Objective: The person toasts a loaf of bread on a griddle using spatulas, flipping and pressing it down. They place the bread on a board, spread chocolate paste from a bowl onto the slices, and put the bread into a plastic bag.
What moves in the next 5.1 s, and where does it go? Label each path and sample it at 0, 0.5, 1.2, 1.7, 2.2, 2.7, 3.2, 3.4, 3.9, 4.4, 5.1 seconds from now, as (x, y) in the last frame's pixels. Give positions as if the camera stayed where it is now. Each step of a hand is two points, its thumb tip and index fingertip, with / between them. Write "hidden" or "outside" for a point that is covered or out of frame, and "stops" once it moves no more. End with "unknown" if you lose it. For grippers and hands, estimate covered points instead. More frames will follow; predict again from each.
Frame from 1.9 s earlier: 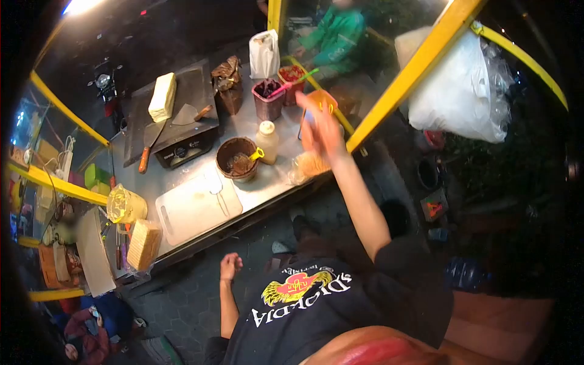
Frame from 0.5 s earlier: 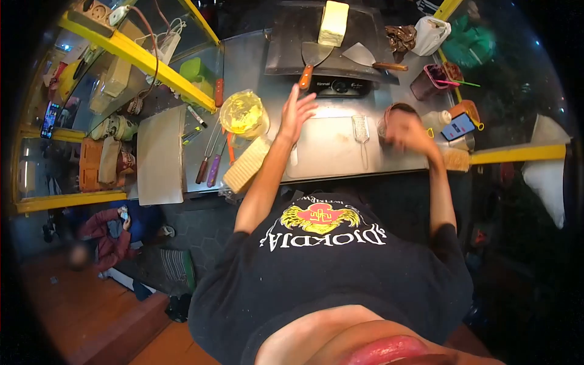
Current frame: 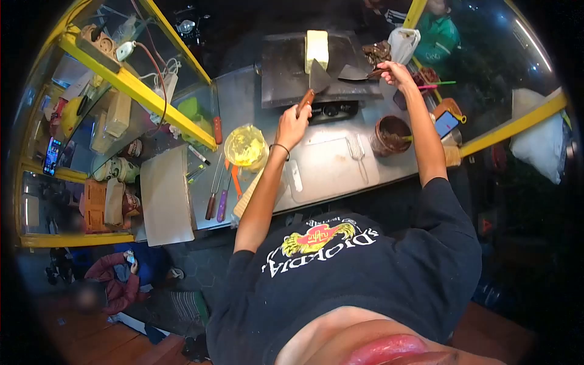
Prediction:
ridged bread loaf: (317, 49) (310, 51) (323, 53) (323, 53) (343, 56) (349, 57) (334, 64) (334, 64) (329, 63) (327, 61) (322, 54)
metal spatula with orange wooden handle: (313, 89) (301, 74) (301, 59) (283, 58) (327, 54) (323, 62) (296, 70) (299, 71) (301, 69) (300, 69) (307, 61)
metal spatula with dark brown handle: (367, 75) (329, 30) (346, 64) (366, 75) (355, 70) (369, 65) (365, 60) (366, 62) (358, 63) (357, 62) (349, 59)
left hand: (309, 103)/(309, 113) (303, 85)/(295, 94) (302, 63)/(293, 71) (278, 62)/(277, 68) (327, 61)/(313, 64) (322, 67)/(312, 77) (291, 75)/(290, 88) (295, 75)/(294, 87) (300, 74)/(296, 87) (299, 74)/(294, 86) (310, 69)/(298, 76)
right hand: (381, 61)/(378, 62) (345, 33)/(334, 30) (354, 52)/(349, 56) (371, 74)/(368, 75) (361, 70)/(357, 71) (372, 70)/(371, 65) (374, 54)/(369, 56) (375, 53)/(370, 56) (371, 50)/(367, 54) (369, 48)/(365, 53) (360, 46)/(358, 50)

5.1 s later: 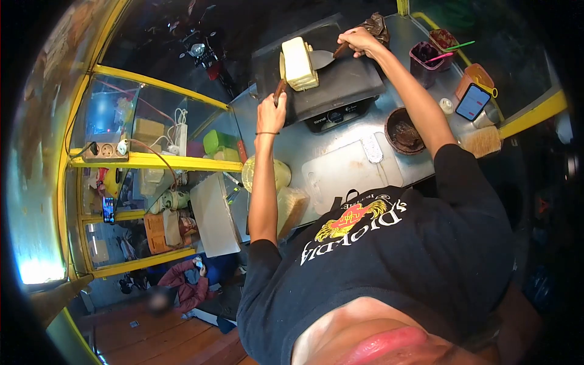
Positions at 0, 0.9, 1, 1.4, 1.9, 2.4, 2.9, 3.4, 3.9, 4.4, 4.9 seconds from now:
ridged bread loaf: (299, 64) (308, 73) (307, 76) (309, 74) (314, 70) (322, 68) (313, 64) (305, 62) stops
metal spatula with orange wooden handle: (283, 79) (285, 91) (282, 95) (290, 90) (289, 84) (303, 51) (283, 80) (286, 79) (277, 112) (285, 117) (285, 117)
metal spatula with dark brown handle: (333, 56) (339, 69) (339, 69) (342, 77) (351, 77) (321, 92) (346, 77) (336, 76) (351, 83) stops
yellow-handled spreading spatula: (412, 139) (412, 139) (412, 139) (412, 139) (412, 139) (412, 139) (412, 139) (412, 139) (412, 139) (424, 144) (430, 145)
left hand: (284, 92)/(279, 100) (281, 105)/(278, 111) (275, 109)/(274, 116) (287, 104)/(284, 113) (284, 96)/(285, 107) (294, 53)/(294, 63) (280, 88)/(280, 98) (286, 93)/(282, 101) (272, 125)/(283, 129) (340, 141)/(348, 140) (376, 145)/(379, 137)
right hand: (340, 35)/(340, 41) (346, 48)/(347, 53) (349, 49)/(349, 54) (347, 57)/(346, 62) (354, 66)/(353, 71) (325, 95)/(328, 92) (350, 85)/(350, 79) (339, 85)/(339, 78) (405, 109)/(409, 97) (427, 136)/(435, 135) (429, 132)/(433, 140)

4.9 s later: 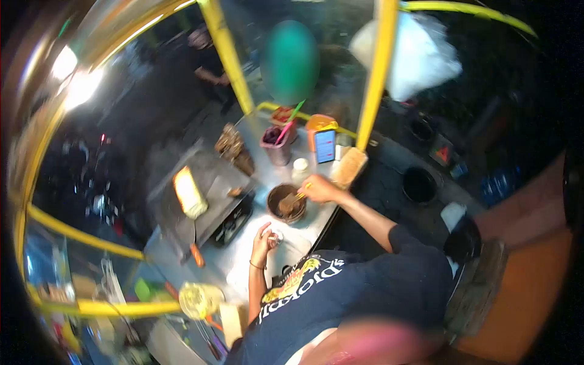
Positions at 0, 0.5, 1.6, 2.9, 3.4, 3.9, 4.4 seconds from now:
metal spatula with orange wooden handle: (193, 242) (193, 242) (191, 240) (182, 214) (175, 221) stops
metal spatula with dark brown handle: (229, 191) (229, 191) (229, 191) (228, 180) (229, 190) (219, 179) (220, 183)
yellow-handled spreading spatula: (298, 196) (249, 161) (196, 169) (300, 194) stops
left hand: (269, 228)/(269, 221) (212, 263)/(224, 253) (195, 253)/(206, 256) (184, 223)/(189, 230) (175, 229)/(181, 235) stops
right hand: (299, 190)/(305, 194) (267, 150)/(269, 160) (203, 162)/(201, 160) (229, 176)/(227, 176) (232, 187)/(230, 187) (222, 169)/(220, 171) (224, 167)/(222, 171)

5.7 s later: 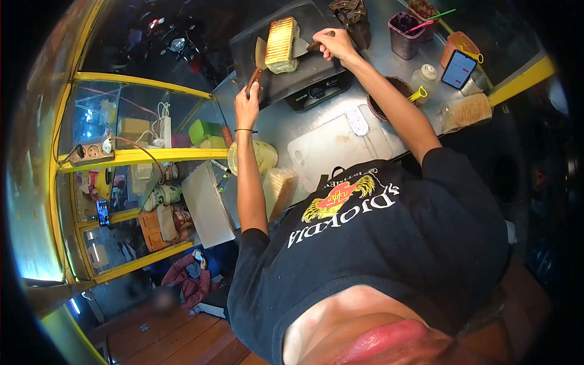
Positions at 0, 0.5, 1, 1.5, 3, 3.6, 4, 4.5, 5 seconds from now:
ridged bread loaf: (281, 45) (277, 40) (273, 34) (273, 34) (265, 47) (289, 31) (297, 33) (282, 37) (283, 43)
metal spatula with orange wooden handle: (259, 68) (265, 63) (263, 49) (265, 51) (257, 67) (278, 49) (280, 54) (270, 94) (270, 94)
metal spatula with dark brown handle: (308, 47) (301, 33) (295, 28) (294, 27) (285, 37) (312, 24) (319, 27) (302, 32) (302, 36)
left hand: (256, 80)/(260, 89) (266, 74)/(263, 78) (264, 61)/(262, 67) (268, 64)/(265, 70) (261, 81)/(258, 86) (280, 65)/(276, 72) (278, 68)/(276, 73) (277, 111)/(293, 110) (463, 358)/(498, 335)
right hand: (315, 35)/(315, 36) (297, 19)/(305, 21) (290, 11)/(294, 12) (289, 11)/(294, 12) (281, 22)/(286, 24) (308, 8)/(314, 11) (315, 10)/(321, 13) (299, 16)/(304, 18) (300, 20)/(306, 23)

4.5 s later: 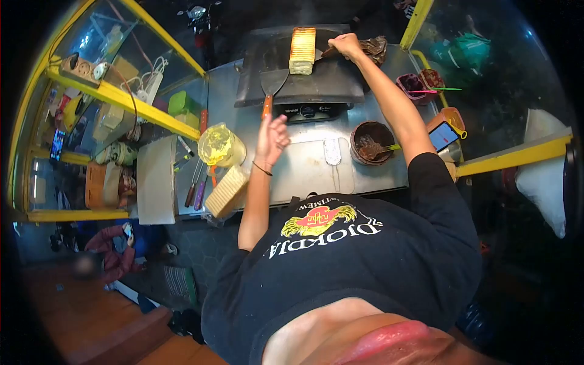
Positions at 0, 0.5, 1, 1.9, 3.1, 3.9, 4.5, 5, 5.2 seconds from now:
ridged bread loaf: (303, 50) (300, 56) (298, 70) (298, 73) hidden (305, 46) (309, 58) (309, 44) (290, 48)
metal spatula with orange wooden handle: (269, 94) (269, 94) (269, 94) (269, 94) (269, 94) (269, 94) (268, 95) (263, 106) (257, 106)
metal spatula with dark brown handle: (323, 54) (320, 58) (321, 63) hidden hidden (325, 50) (330, 60) (329, 47) (309, 51)
left hand: (271, 113)/(286, 118) (455, 332)/(477, 315) (485, 311)/(496, 300) (494, 294)/(499, 286) (488, 284)/(489, 276) (291, 160)/(293, 162) (267, 106)/(276, 114) (260, 121)/(270, 129) (255, 122)/(266, 128)
right hand: (329, 39)/(332, 44) (327, 44)/(330, 48) (331, 50)/(333, 55) (333, 51)/(335, 55) (331, 51)/(332, 55) (331, 37)/(334, 42) (335, 44)/(339, 49) (334, 34)/(338, 37) (315, 38)/(319, 40)

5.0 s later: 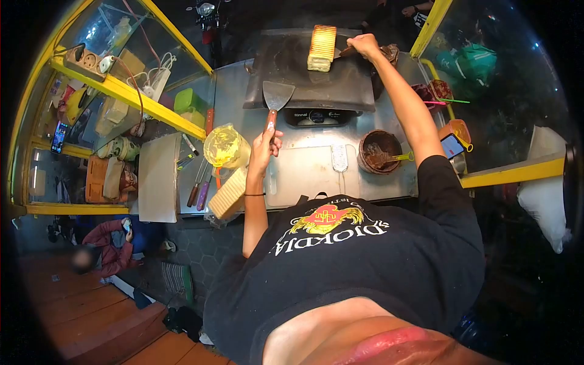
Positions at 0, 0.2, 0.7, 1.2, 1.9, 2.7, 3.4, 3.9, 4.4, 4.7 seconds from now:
ridged bread loaf: (321, 48) (302, 51) (319, 64) (322, 51) (275, 55) (323, 52) (289, 67) (331, 49) (286, 58) (299, 64)
metal spatula with orange wooden handle: (273, 109) (267, 109) (282, 117) (274, 118) (243, 112) (263, 116) (254, 123) (264, 119) (253, 123) (257, 118)
metal spatula with dark brown handle: (341, 53) (321, 56) (339, 66) (341, 57) (297, 56) (344, 56) (311, 68) (350, 55) (308, 61) (320, 68)
left hand: (270, 124)/(280, 133) (265, 126)/(276, 132) (273, 137)/(284, 142) (266, 138)/(279, 143) (243, 130)/(256, 134) (258, 134)/(271, 138) (248, 142)/(264, 145) (255, 138)/(271, 142) (245, 143)/(262, 146) (249, 137)/(265, 141)
right hand: (347, 39)/(351, 43) (328, 42)/(331, 44) (346, 50)/(348, 54) (352, 45)/(350, 47) (302, 41)/(303, 44) (349, 42)/(351, 46) (317, 50)/(319, 54) (357, 41)/(359, 44) (315, 46)/(318, 49) (329, 52)/(331, 56)

